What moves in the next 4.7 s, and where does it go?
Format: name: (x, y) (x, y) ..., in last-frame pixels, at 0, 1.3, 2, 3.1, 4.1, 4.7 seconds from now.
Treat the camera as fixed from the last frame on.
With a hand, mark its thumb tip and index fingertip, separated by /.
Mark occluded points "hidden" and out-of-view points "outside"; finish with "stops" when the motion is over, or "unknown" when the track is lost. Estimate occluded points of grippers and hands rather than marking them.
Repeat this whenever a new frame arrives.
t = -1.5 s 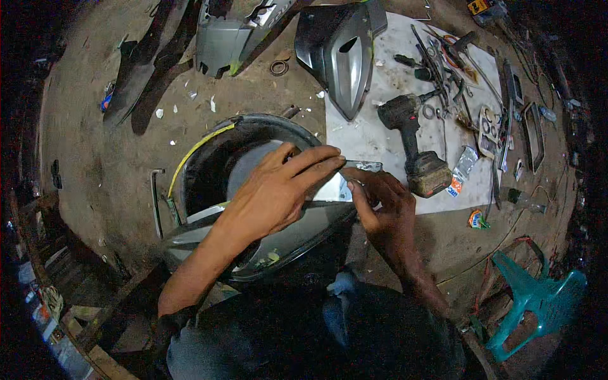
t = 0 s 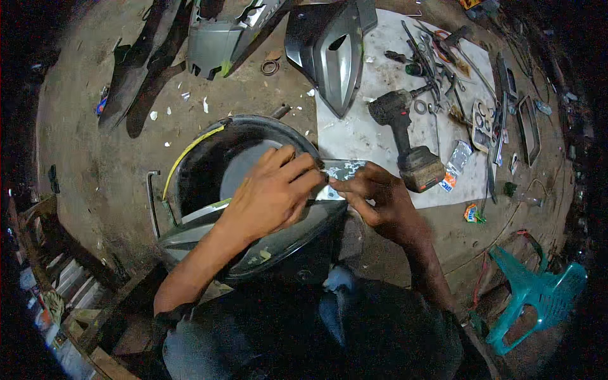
thin metal cutter blade: (331, 180) (330, 193) (324, 190) (337, 173) hidden hidden
left hand: (305, 193)/(315, 181) (315, 203)/(318, 192) (304, 196)/(318, 176) (284, 139)/(285, 126) (288, 191)/(324, 164) (295, 190)/(323, 166)
right hand: (348, 197)/(334, 184) (351, 206)/(333, 192) (348, 208)/(338, 191) (354, 190)/(349, 173) (344, 190)/(336, 172) (348, 190)/(338, 175)

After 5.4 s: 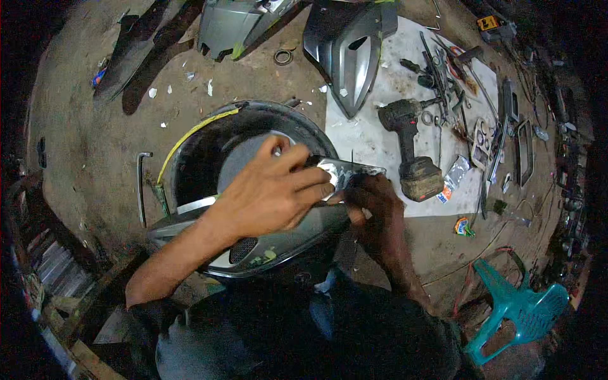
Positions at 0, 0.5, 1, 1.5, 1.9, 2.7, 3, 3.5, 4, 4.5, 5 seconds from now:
gray motorcycle fairing with white sticker: (268, 228) (272, 223) (275, 222) (272, 223) (274, 222) (279, 227) stops
thin metal cutter blade: (352, 161) (358, 157) (362, 154) (356, 168) (379, 167) (376, 201) (373, 201) (372, 200) (371, 200) (372, 198) (381, 189)
left hand: (302, 203)/(321, 190) (305, 180)/(329, 160) (321, 186)/(338, 167) (308, 186)/(331, 163) (310, 151)/(324, 134) (323, 194)/(339, 174) (314, 192)/(335, 174) (302, 177)/(315, 161) (319, 193)/(332, 175) (300, 189)/(324, 177) (336, 169)/(351, 138)
right hand: (349, 205)/(345, 191) (357, 184)/(367, 167) (362, 182)/(369, 164) (360, 182)/(364, 173) (372, 182)/(372, 172) (386, 184)/(382, 170) (382, 183)/(377, 170) (379, 183)/(375, 167) (377, 182)/(373, 168) (379, 179)/(373, 164) (392, 177)/(393, 143)

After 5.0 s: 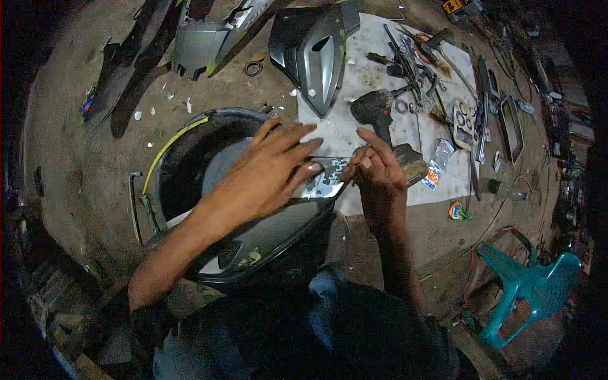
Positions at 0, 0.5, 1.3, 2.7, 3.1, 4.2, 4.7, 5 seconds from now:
gray motorcycle fairing with white sticker: (256, 224) (259, 220) (262, 217) (266, 206) (268, 209) (274, 207) (269, 206) (268, 208)
left hand: (306, 163)/(318, 131) (308, 162)/(313, 150) (306, 146)/(309, 128) (303, 138)/(305, 122) (303, 140)/(307, 124) (301, 141)/(311, 131) (296, 112)/(298, 109) (312, 95)/(323, 71)
right hand: (363, 162)/(363, 131) (323, 185)/(377, 133) (324, 168)/(365, 128) (320, 157)/(361, 119) (318, 167)/(363, 125) (329, 164)/(350, 135) (344, 151)/(347, 125) (346, 148)/(344, 124)

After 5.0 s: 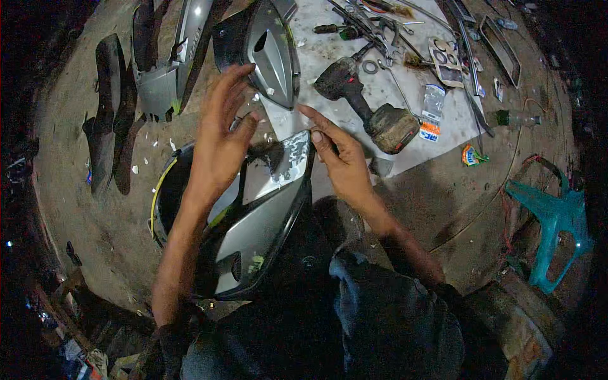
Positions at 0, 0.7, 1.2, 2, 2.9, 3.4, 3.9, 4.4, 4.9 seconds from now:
left hand: (250, 102)/(250, 76) (298, 142)/(280, 143) (300, 135)/(287, 138) (314, 152)/(295, 138) (304, 131)/(295, 128) (310, 123)/(298, 126) (314, 134)/(303, 138) (310, 138)/(303, 135) (263, 110)/(263, 102)
right hand: (310, 135)/(302, 112) (312, 135)/(329, 91) (312, 135)/(330, 92) (313, 136)/(332, 91) (318, 131)/(329, 98) (316, 132)/(324, 102) (319, 133)/(324, 104) (316, 132)/(320, 106) (315, 132)/(313, 116)

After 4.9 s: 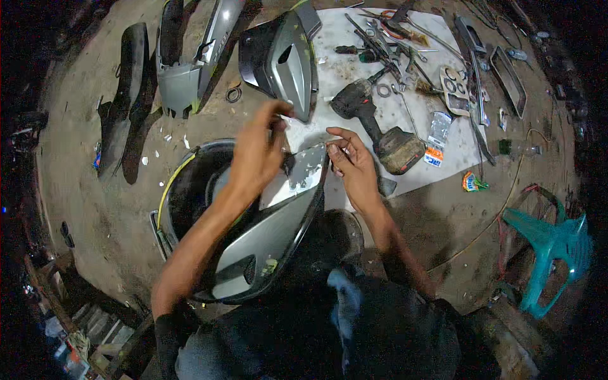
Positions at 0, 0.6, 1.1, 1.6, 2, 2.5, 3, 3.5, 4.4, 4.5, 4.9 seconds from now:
gray motorcycle fairing with white sticker: (269, 224) (270, 224) (273, 224) (275, 226) (272, 226) (275, 235) (250, 226) (242, 210) stops
thin metal cutter blade: (333, 142) (331, 143) (333, 143) (336, 144) (362, 164) (358, 159) (353, 153) (347, 145) (325, 162) (326, 160) (330, 150)
left hand: (284, 120)/(284, 112) (306, 149)/(290, 148) (318, 169)/(305, 153) (315, 175)/(304, 153) (293, 155)/(296, 146) (260, 217)/(256, 212) (259, 197)/(252, 200) (257, 183)/(245, 191) (253, 175)/(259, 172) (253, 176)/(260, 172) (251, 179)/(256, 175)
right hand: (329, 147)/(327, 131) (329, 146)/(326, 135) (330, 150)/(327, 138) (331, 150)/(329, 138) (338, 169)/(346, 138) (304, 177)/(323, 140) (376, 144)/(377, 115) (358, 155)/(351, 151) (327, 169)/(321, 152) (330, 171)/(323, 151) (330, 173)/(328, 136)

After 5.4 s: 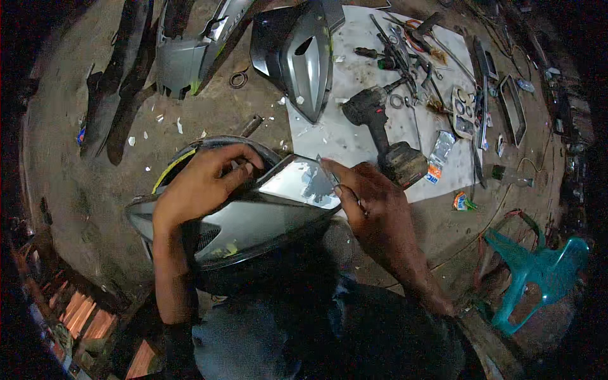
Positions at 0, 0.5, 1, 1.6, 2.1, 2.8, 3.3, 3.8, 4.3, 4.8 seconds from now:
gray motorcycle fairing with white sticker: (239, 211) (235, 211) (231, 213) stops
thin metal cutter blade: (325, 166) (317, 164) (312, 161) (309, 159) (305, 160) (298, 163) (296, 163) (294, 162) (292, 164) (290, 167)
left hand: (251, 173)/(256, 167) (251, 173)/(253, 169) (272, 166)/(303, 145) (269, 166)/(299, 149) (268, 165)/(292, 151) (266, 164)/(284, 154) (265, 166)/(277, 159) (263, 167)/(275, 161) (254, 174)/(277, 161) (253, 174)/(274, 164)
right hand: (343, 190)/(331, 161) (339, 190)/(321, 163) (336, 189)/(317, 162) (332, 193)/(315, 157) (333, 190)/(312, 158) (329, 191)/(304, 163) (328, 192)/(303, 164) (324, 193)/(296, 168) (321, 193)/(293, 170) (318, 196)/(289, 173)

